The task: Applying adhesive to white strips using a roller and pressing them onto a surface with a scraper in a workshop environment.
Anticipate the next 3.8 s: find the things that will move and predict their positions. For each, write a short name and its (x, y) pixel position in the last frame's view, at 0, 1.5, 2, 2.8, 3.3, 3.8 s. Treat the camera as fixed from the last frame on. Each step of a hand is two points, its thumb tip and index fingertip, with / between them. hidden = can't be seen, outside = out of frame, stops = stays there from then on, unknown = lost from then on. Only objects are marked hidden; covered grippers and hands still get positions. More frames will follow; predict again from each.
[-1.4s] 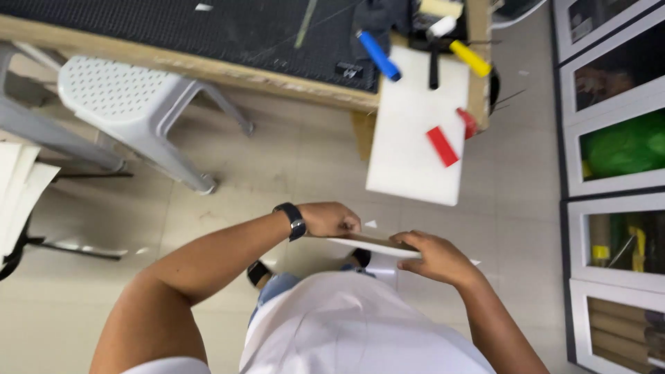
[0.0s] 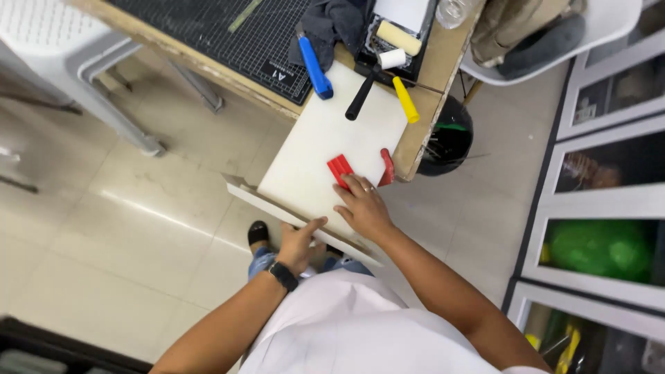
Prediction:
cardboard panel with white paper flaps: (301, 222) (311, 229) (316, 228) (314, 220) stops
small roller with yellow handle: (399, 84) (416, 76) (451, 35) (430, 12) (426, 18) (423, 8)
left hand: (331, 213)/(303, 211) (322, 235)/(313, 248) (329, 229)/(314, 218) (327, 226)/(322, 238) (330, 225)/(323, 224) (329, 225)/(320, 238)
right hand: (335, 208)/(334, 185) (420, 84)/(420, 73) (455, 56)/(456, 41) (442, 21)/(436, 19) (434, 15)/(445, 16) (428, 4)/(442, 1)

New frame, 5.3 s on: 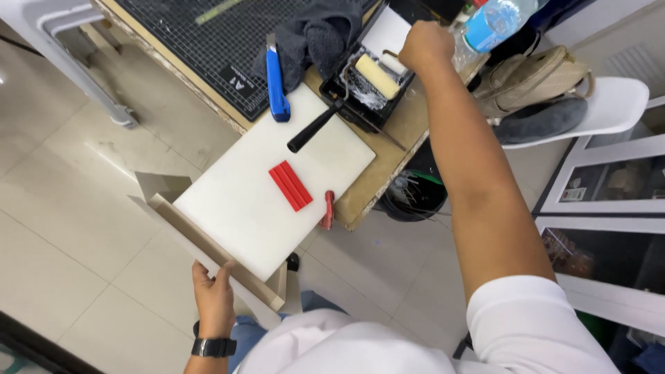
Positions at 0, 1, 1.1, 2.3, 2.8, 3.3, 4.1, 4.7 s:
cardboard panel with white paper flaps: (214, 255) (213, 254) (213, 257) (201, 255) (197, 259) (199, 258) (208, 251) (209, 253)
small roller with yellow handle: (400, 57) (400, 63) (407, 54) (285, 336) (276, 331) (290, 346) (278, 340) (264, 326)
left hand: (228, 262)/(211, 274) (229, 262)/(212, 273) (228, 266)/(210, 278) (212, 265)/(209, 262) (211, 266)/(207, 262) (212, 265)/(209, 261) (208, 260)/(217, 258) (208, 260)/(217, 258)
right hand: (411, 51)/(419, 52) (405, 60)/(420, 52) (411, 60)/(421, 57) (302, 357)/(290, 339) (292, 355)/(281, 336) (303, 368)/(295, 346) (288, 362)/(279, 340) (275, 347)/(266, 325)

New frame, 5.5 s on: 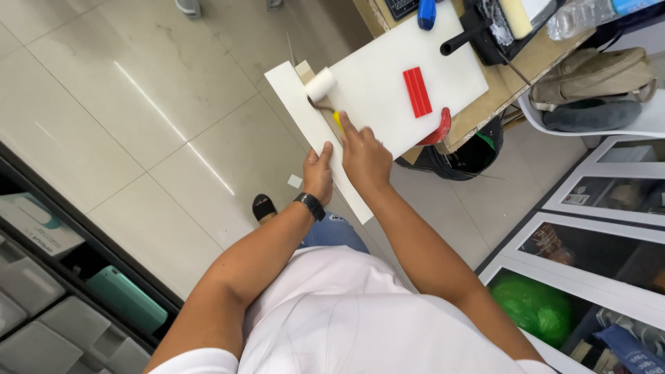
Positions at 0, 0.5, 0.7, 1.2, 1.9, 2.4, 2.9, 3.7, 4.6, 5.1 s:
small roller with yellow handle: (337, 115) (329, 105) (343, 125) (323, 92) (324, 88) (322, 88) (326, 100) (331, 110) (358, 150) (363, 162)
right hand: (344, 137)/(342, 115) (341, 130)/(337, 106) (350, 143)/(347, 121) (335, 121)/(332, 96) (335, 111)/(331, 84) (333, 108)/(329, 82) (337, 125)/(333, 100) (340, 135)/(338, 110) (367, 176)/(364, 153) (373, 188)/(371, 167)

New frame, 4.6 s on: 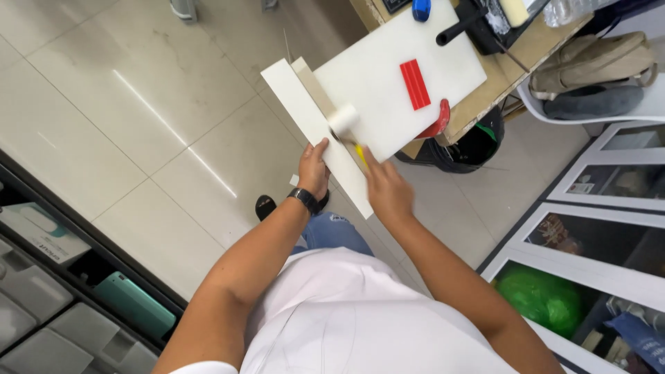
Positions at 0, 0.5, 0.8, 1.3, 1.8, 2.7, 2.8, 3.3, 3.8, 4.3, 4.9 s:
cardboard panel with white paper flaps: (323, 133) (323, 135) (326, 135) (323, 134) (326, 130) (353, 108) (355, 104) (346, 102) (351, 112) (347, 123) (353, 114)
small roller with yellow handle: (359, 148) (364, 160) (396, 206) (409, 221) (447, 187) (501, 24) (509, 14) outside outside hidden hidden
red plastic scraper: (415, 84) (415, 84) (415, 84) (415, 84) (415, 84) (415, 84) (415, 84) (405, 76) (393, 79) (314, 139) (327, 138)
left hand: (327, 140)/(329, 136) (326, 141)/(325, 136) (325, 142)/(323, 136) (323, 139)/(323, 135) (327, 138)/(327, 133) (376, 122)/(353, 136) (382, 117)/(358, 134) (344, 121)/(352, 123) (340, 116)/(358, 109) (345, 124)/(357, 113) (347, 121)/(351, 116)
right hand: (368, 173)/(365, 150) (375, 185)/(372, 164) (404, 228)/(401, 209) (417, 241)/(414, 222) (445, 211)/(456, 189) (491, 37)/(508, 26) (497, 29)/(519, 20) (397, 81)/(421, 64) (404, 59)/(399, 66) (327, 123)/(322, 123) (348, 110)/(327, 117)

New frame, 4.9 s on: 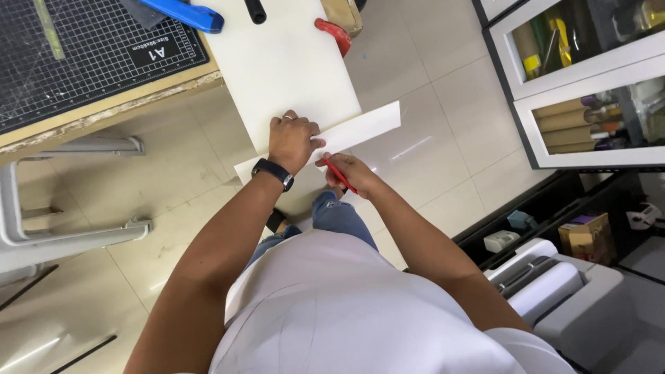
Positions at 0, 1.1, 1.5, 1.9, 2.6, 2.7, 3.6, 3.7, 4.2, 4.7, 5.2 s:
cardboard panel with white paper flaps: (320, 141) (318, 148) (317, 148) (318, 146) (317, 147) (318, 146) (318, 151) (316, 149) (331, 149) stops
red plastic scraper: (340, 176) (353, 159) (329, 151) (329, 143) (323, 146) (317, 147) (380, 131) (365, 131) (337, 142) (274, 161) (271, 161)
left hand: (321, 144)/(316, 138) (312, 177)/(321, 145) (310, 167)/(312, 133) (309, 167)/(312, 133) (314, 169)/(306, 130) (313, 169)/(302, 129) (279, 187)/(223, 144) (272, 187)/(213, 151) (290, 181)/(233, 147) (282, 182)/(236, 146) (281, 184)/(235, 148)
right hand: (323, 153)/(321, 171) (349, 140)/(352, 156) (345, 156)/(342, 132) (346, 150)/(344, 127) (336, 154)/(341, 133) (323, 160)/(324, 134) (368, 146)/(378, 126) (359, 150)/(368, 128) (335, 155)/(345, 135) (291, 174)/(284, 146) (288, 170)/(264, 151)

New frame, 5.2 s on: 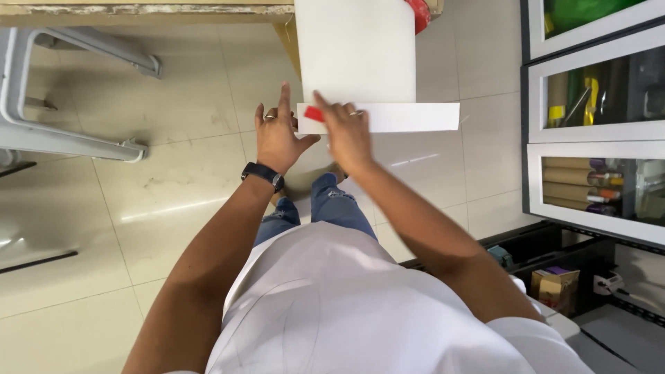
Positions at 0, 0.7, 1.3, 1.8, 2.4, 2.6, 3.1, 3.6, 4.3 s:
cardboard panel with white paper flaps: (378, 117) (378, 122) (377, 119) (376, 119) (379, 120) (378, 121) (376, 122) (376, 120) (360, 122)
red plastic scraper: (315, 114) (294, 124) (296, 118) (342, 115) (367, 116) (342, 117) (307, 118) (378, 121) (354, 120)
left hand: (316, 141)/(285, 88) (318, 143)/(282, 91) (317, 141)/(282, 94) (320, 142)/(284, 94) (321, 141)/(285, 92) (321, 142)/(284, 91) (319, 143)/(283, 92) (316, 144)/(282, 90) (299, 144)/(267, 90)
right hand: (328, 129)/(314, 100) (315, 121)/(293, 116) (319, 120)/(294, 110) (355, 119)/(338, 103) (378, 120)/(364, 100) (354, 119)/(336, 101) (322, 122)/(301, 102) (374, 138)/(380, 123) (364, 143)/(361, 120)

